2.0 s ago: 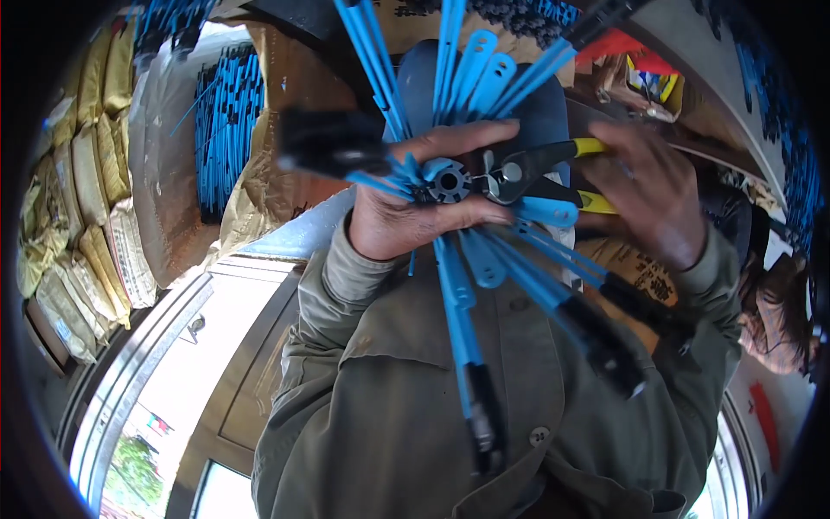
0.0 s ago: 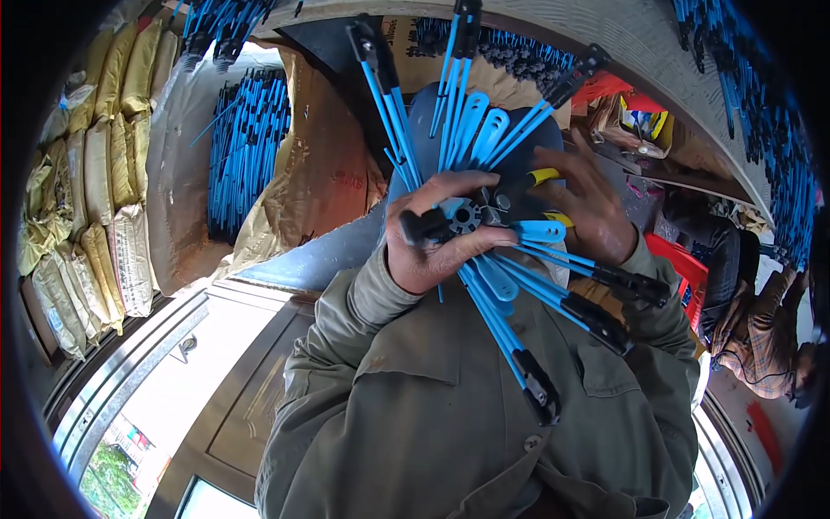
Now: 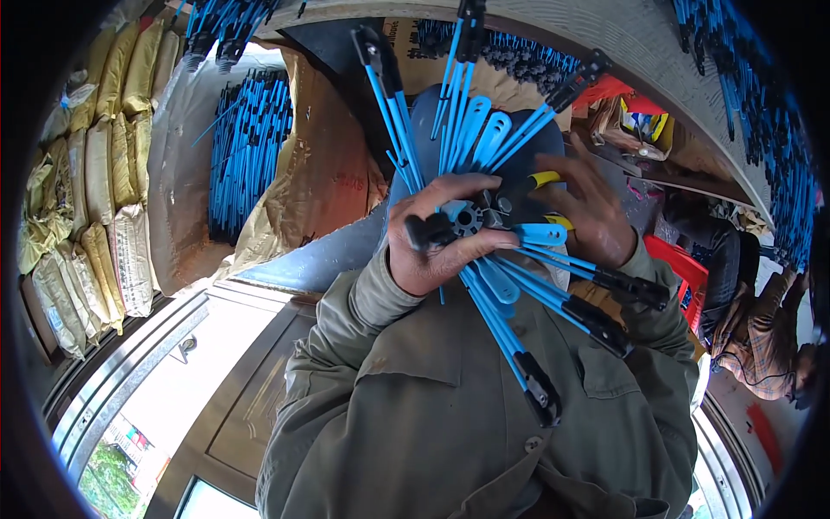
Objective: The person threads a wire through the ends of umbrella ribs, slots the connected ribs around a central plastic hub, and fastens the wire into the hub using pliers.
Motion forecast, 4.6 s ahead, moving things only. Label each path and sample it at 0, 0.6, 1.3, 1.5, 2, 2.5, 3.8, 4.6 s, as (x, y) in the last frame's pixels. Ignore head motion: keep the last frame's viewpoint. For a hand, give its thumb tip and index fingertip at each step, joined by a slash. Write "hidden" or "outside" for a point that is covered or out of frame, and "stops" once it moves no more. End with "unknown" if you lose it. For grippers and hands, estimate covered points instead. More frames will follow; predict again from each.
blue umbrella rib assembly with hub: (463, 218) (468, 220) (466, 206) (471, 211) (475, 234) (472, 215) outside hidden
yellow-handled pliers: (527, 202) (523, 201) (541, 198) (551, 202) (581, 234) (561, 217) (648, 6) (648, 6)
left hand: (511, 245)/(490, 178) (515, 244)/(489, 179) (514, 236)/(502, 178) (515, 242)/(504, 183) (498, 284)/(504, 229) (500, 263)/(511, 205) outside (511, 69)/(525, 41)
right hand: (544, 216)/(548, 189) (543, 217)/(550, 194) (575, 210)/(591, 187) (584, 218)/(604, 194) (620, 273)/(625, 231) (597, 244)/(588, 211) (655, 21)/(670, 18) unknown

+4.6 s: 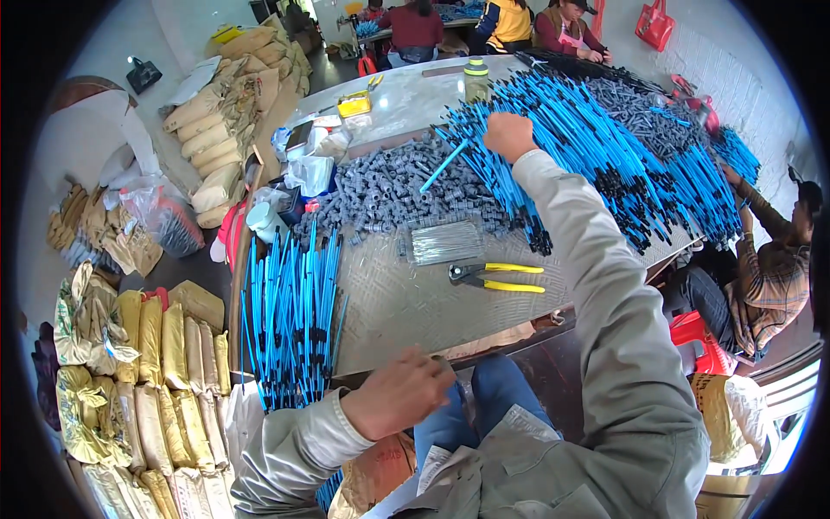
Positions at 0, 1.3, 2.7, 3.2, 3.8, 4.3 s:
bunch of blue umbrella ribs: hidden (398, 347) (376, 295) (380, 307) (355, 376) (367, 325)
blue folding umbrella rib: hidden hidden hidden hidden (483, 181) (525, 234)
left hand: (438, 398)/(438, 378) (336, 310)/(339, 301) (323, 273)/(338, 259) (345, 278)/(338, 266) (323, 376)/(334, 351) (337, 287)/(361, 266)
right hand: (491, 132)/(496, 132) (463, 234)/(480, 216) (475, 348)/(461, 331) (461, 378)/(453, 355) (477, 155)/(497, 162) (539, 253)/(530, 252)

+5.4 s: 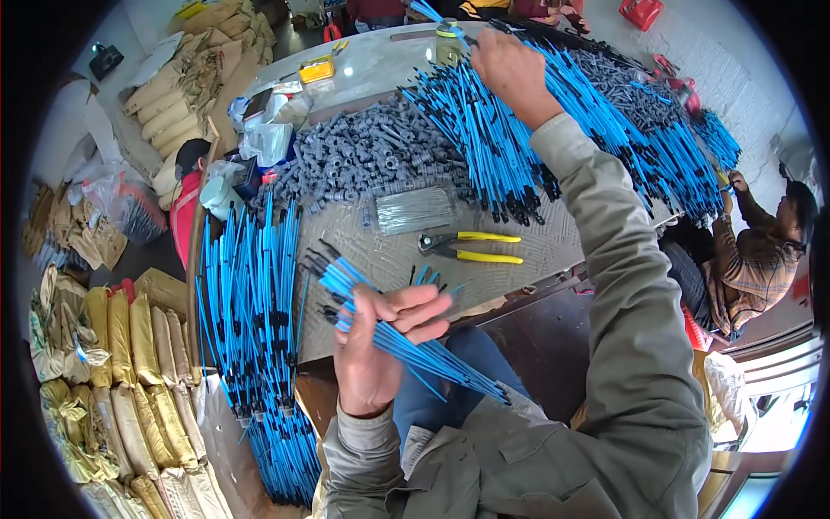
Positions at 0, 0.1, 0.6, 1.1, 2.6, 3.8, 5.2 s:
bunch of blue umbrella ribs: (396, 331) (411, 339) (483, 355) (518, 355) (447, 333) (398, 383) (448, 330)
blue folding umbrella rib: (477, 45) (518, 39) (621, 86) (677, 254) hidden hidden hidden
left hand: (352, 300)/(387, 309) (373, 301)/(406, 312) (474, 304)/(496, 289) (519, 309)/(537, 295) (377, 297)/(390, 275) (344, 360)/(376, 357) (413, 274)/(432, 276)
right hand: (481, 53)/(495, 51) (512, 42)/(523, 38) (628, 72)/(628, 73) (685, 266)/(683, 264) (603, 104)/(608, 98) (467, 90)/(472, 85) (532, 108)/(513, 104)

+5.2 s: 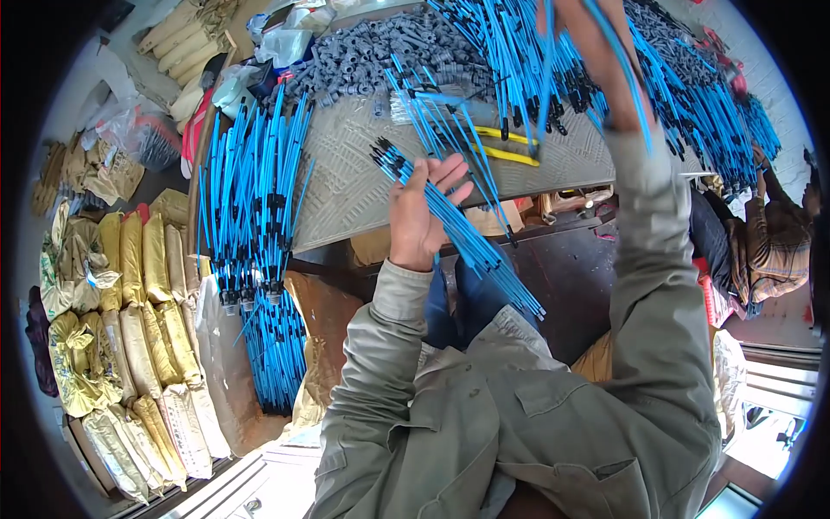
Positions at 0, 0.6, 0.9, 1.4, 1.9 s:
bunch of blue umbrella ribs: (451, 221) (418, 229) (401, 235) (356, 291) (381, 255)
blue folding umbrella rib: (603, 45) (485, 221) (439, 185) hidden hidden
blue folding umbrella rib: (447, 136) (447, 136) (438, 137) (456, 94) (476, 205)
left hand: (419, 158)/(440, 163) (397, 172)/(401, 165) (348, 188)/(351, 178) (357, 261)/(376, 255) (365, 204)/(380, 200)
right hand: outside (457, 212)/(452, 212) (441, 145)/(457, 137) (471, 119)/(476, 109) (542, 289)/(546, 278)

